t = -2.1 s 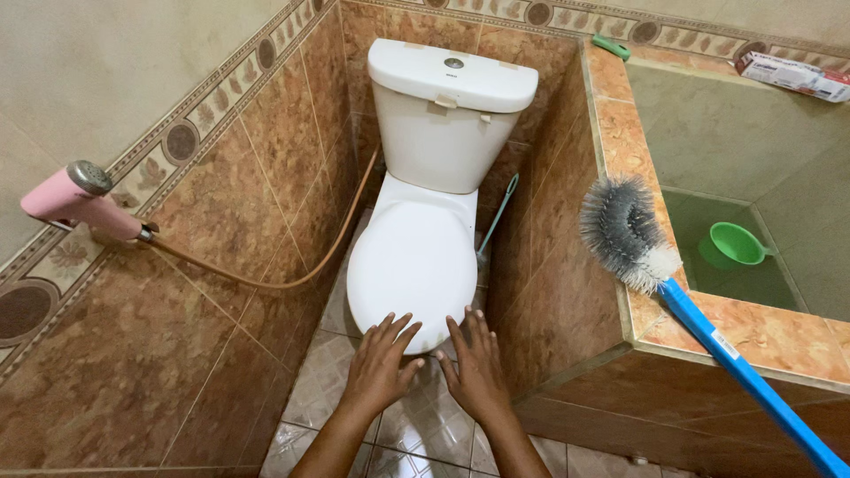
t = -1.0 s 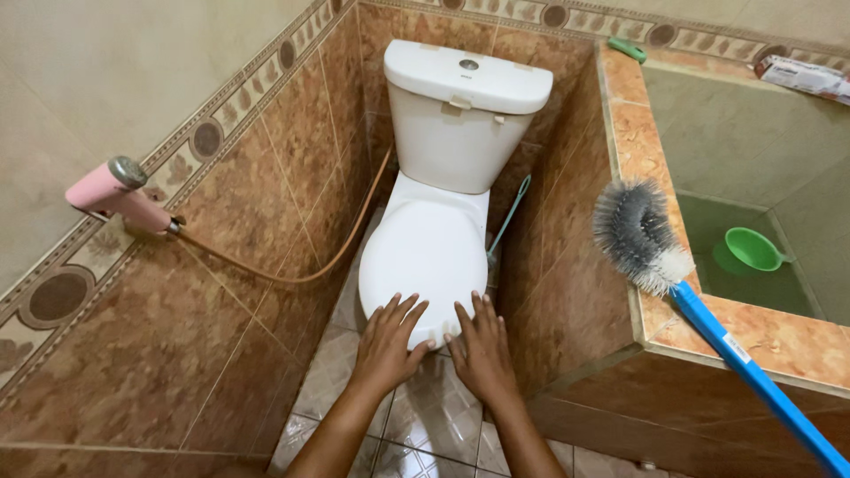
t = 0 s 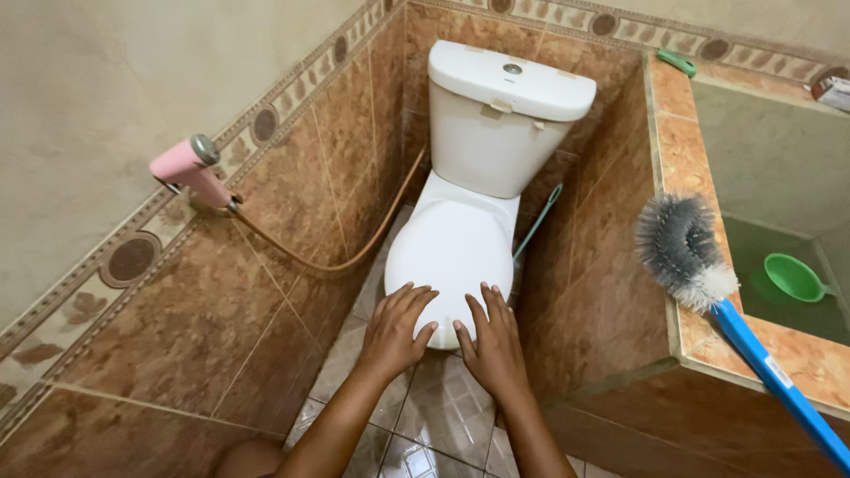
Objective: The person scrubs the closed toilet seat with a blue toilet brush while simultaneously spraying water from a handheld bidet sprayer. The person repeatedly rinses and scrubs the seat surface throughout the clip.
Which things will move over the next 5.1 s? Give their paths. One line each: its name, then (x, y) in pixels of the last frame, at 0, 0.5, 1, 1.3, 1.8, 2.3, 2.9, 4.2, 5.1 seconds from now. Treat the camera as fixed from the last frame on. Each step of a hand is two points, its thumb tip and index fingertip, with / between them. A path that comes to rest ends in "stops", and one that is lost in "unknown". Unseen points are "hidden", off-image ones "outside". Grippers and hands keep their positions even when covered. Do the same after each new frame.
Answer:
pink handheld bidet sprayer: (197, 173) (197, 173) (197, 173) (197, 173) (208, 165) (215, 171) (201, 165) (508, 292) (508, 290)
blue toilet brush with grey bristles: (761, 358) (761, 358) (761, 358) (761, 358) (761, 358) (761, 358) (761, 358) (761, 358) (619, 282)
left hand: (435, 324)/(434, 292) (372, 277)/(360, 243) (255, 229)/(162, 200) (246, 191)/(161, 161) (244, 165)/(209, 154) (247, 175)/(218, 159) (241, 166)/(209, 153) (510, 298)/(501, 291) (509, 294)/(496, 293)
right hand: (457, 323)/(469, 295) (407, 294)/(414, 273) (334, 278)/(340, 242) (330, 278)/(334, 249) (346, 274)/(354, 250) (378, 274)/(384, 254) (374, 277)/(380, 257) (636, 324)/(661, 311) (611, 280)/(626, 277)

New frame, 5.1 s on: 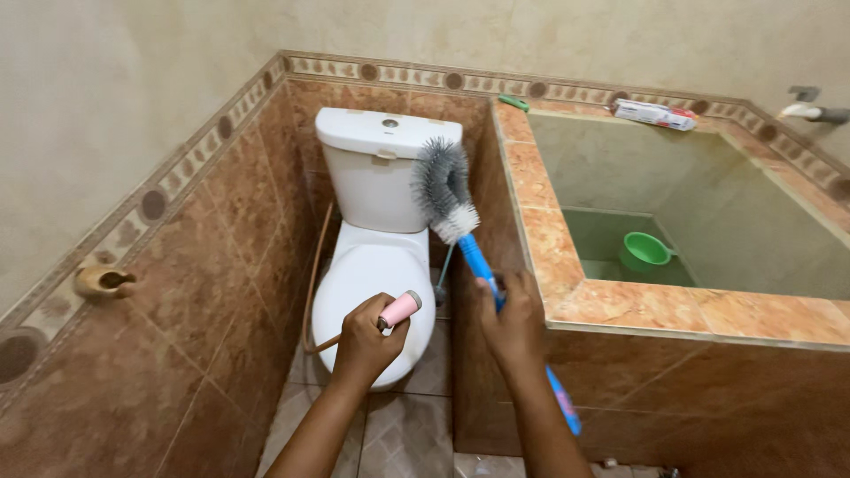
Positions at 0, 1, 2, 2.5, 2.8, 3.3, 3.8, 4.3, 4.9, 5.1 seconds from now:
pink handheld bidet sprayer: (397, 311) (335, 356) (366, 323) (373, 309) (368, 300) (363, 304) (380, 299) (394, 305) stops
blue toilet brush with grey bristles: (489, 283) (402, 327) (467, 353) (462, 328) (451, 309) (436, 297) (441, 283) (432, 286) (429, 278) (430, 279)
left hand: (404, 315)/(393, 317) (344, 355)/(332, 358) (364, 327)/(356, 334) (371, 315)/(363, 321) (367, 305)/(358, 313) (363, 311)/(356, 313) (382, 309)/(376, 307) (394, 311)/(387, 312) stops
right hand: (484, 282)/(496, 277) (410, 354)/(412, 342) (483, 386)/(470, 390) (472, 365)/(469, 362) (461, 356)/(457, 361) (444, 346)/(446, 345) (449, 340)/(453, 329) (439, 340)/(444, 328) (440, 330)/(444, 319) (440, 330)/(446, 320)

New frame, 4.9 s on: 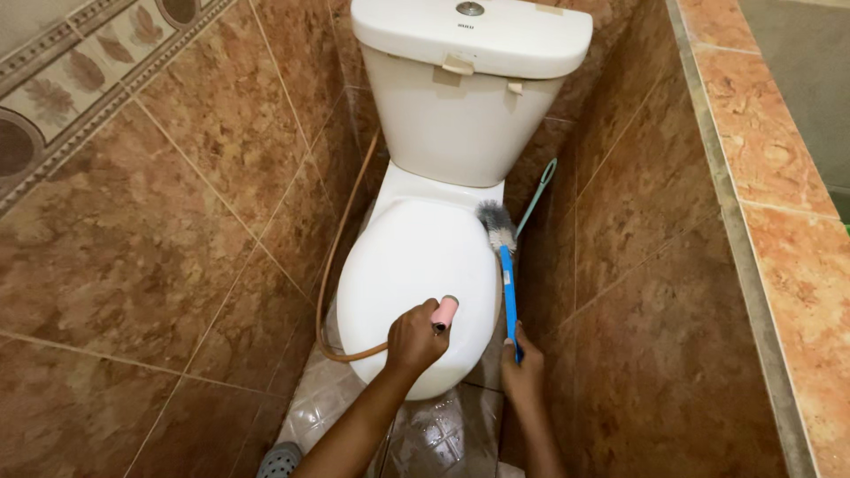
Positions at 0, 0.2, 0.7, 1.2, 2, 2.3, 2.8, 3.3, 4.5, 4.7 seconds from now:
pink handheld bidet sprayer: (444, 313) (444, 311) (441, 302) (446, 297) (449, 296) (450, 295) (451, 294) stops
blue toilet brush with grey bristles: (509, 279) (510, 281) (519, 281) (528, 269) (520, 285) (514, 279) (522, 267) (515, 282) (508, 275) (502, 276)
left hand: (444, 320)/(434, 319) (443, 318)/(433, 320) (442, 316)/(437, 302) (449, 310)/(436, 305) (457, 306)/(444, 301) (458, 305)/(445, 299) (460, 303)/(447, 294) stops
right hand: (509, 340)/(516, 322) (510, 341)/(519, 324) (524, 344)/(526, 327) (530, 337)/(537, 323) (527, 351)/(533, 338) (520, 339)/(523, 324) (524, 324)/(526, 311) (524, 342)/(529, 329) (513, 334)/(516, 319) (500, 336)/(508, 320)

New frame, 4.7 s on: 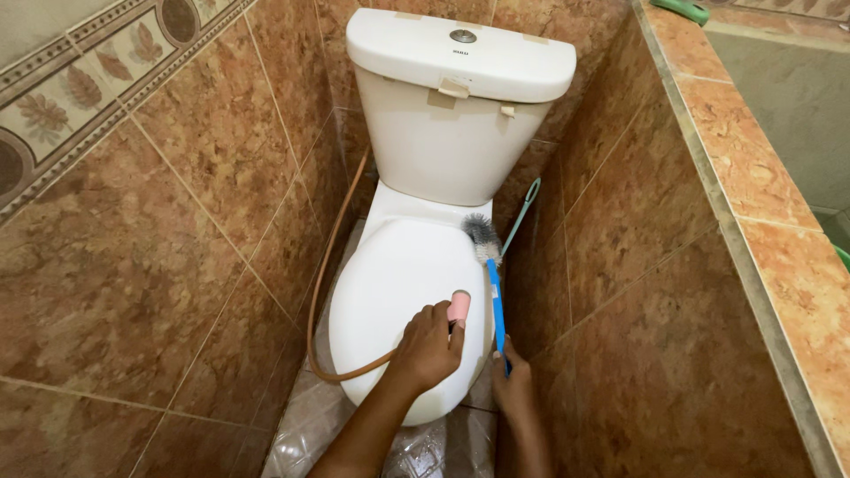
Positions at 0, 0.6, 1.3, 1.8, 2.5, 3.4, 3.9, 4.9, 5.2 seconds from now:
pink handheld bidet sprayer: (457, 309) (418, 303) (413, 303) (408, 304) (397, 303) (361, 307) (368, 300) (386, 307) (388, 309)
blue toilet brush with grey bristles: (495, 292) (498, 294) (505, 287) (494, 279) (475, 273) (448, 264) (427, 262) (441, 265) (476, 273)
left hand: (461, 322)/(449, 309) (425, 304)/(412, 314) (417, 308)/(404, 320) (411, 312)/(398, 322) (400, 311)/(388, 322) (371, 309)/(359, 316) (378, 303)/(365, 312) (393, 309)/(382, 320) (398, 313)/(386, 325)
right hand: (498, 353)/(503, 336) (503, 352)/(510, 336) (515, 342)/(520, 330) (502, 331)/(510, 314) (481, 330)/(492, 309) (462, 323)/(471, 296) (446, 324)/(454, 296) (457, 325)/(467, 304) (491, 337)/(499, 321)

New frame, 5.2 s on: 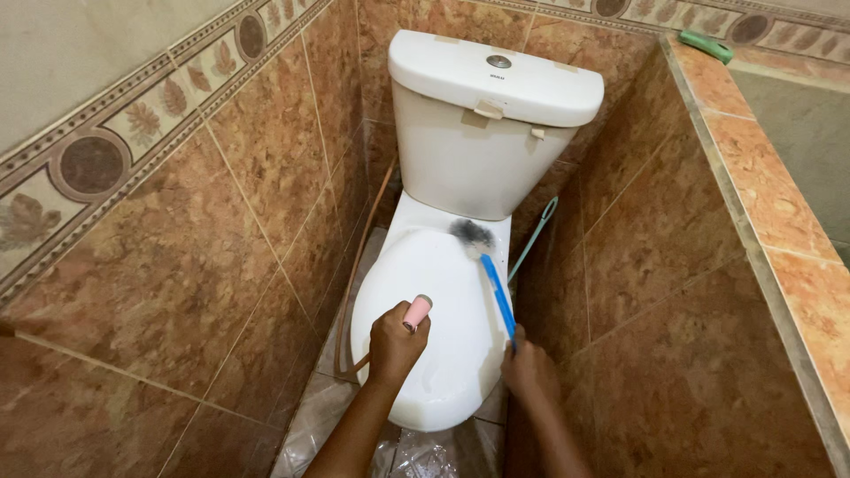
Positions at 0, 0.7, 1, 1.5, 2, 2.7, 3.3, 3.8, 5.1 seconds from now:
blue toilet brush with grey bristles: (497, 284) (510, 290) (510, 291) (498, 285) (490, 284) (480, 282) (438, 276) (469, 262) (483, 291)
right hand: (510, 347)/(518, 332) (514, 350)/(525, 331) (512, 342)/(521, 325) (506, 345)/(517, 324) (496, 348)/(510, 326) (489, 345)/(501, 322) (464, 345)/(464, 308) (489, 324)/(497, 307) (505, 348)/(511, 343)

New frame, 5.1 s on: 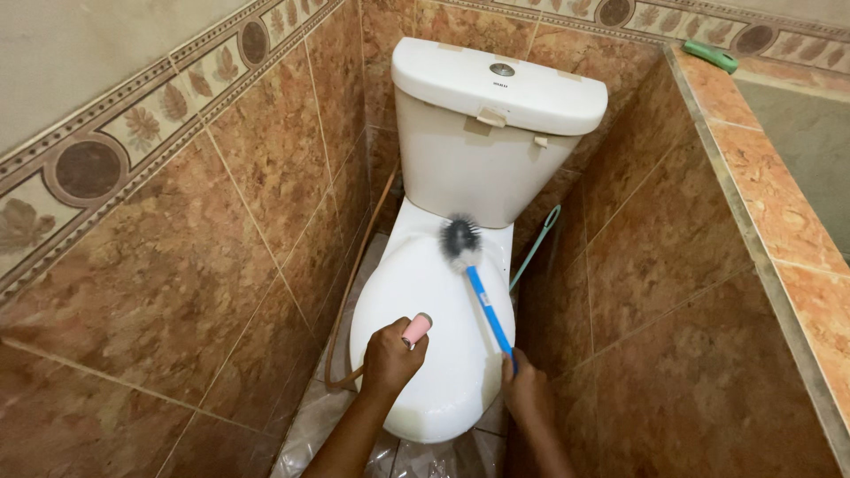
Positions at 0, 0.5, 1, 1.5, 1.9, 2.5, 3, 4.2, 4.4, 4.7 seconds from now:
blue toilet brush with grey bristles: (483, 299) (471, 299) (477, 305) (458, 312) (467, 301) (503, 303) (520, 286) (503, 302) stops
right hand: (506, 356)/(511, 352) (494, 358)/(499, 353) (499, 366)/(505, 356) (481, 374)/(487, 362) (490, 358)/(497, 350) (518, 357)/(517, 356) (536, 349)/(521, 352) (533, 361)/(511, 365) stops

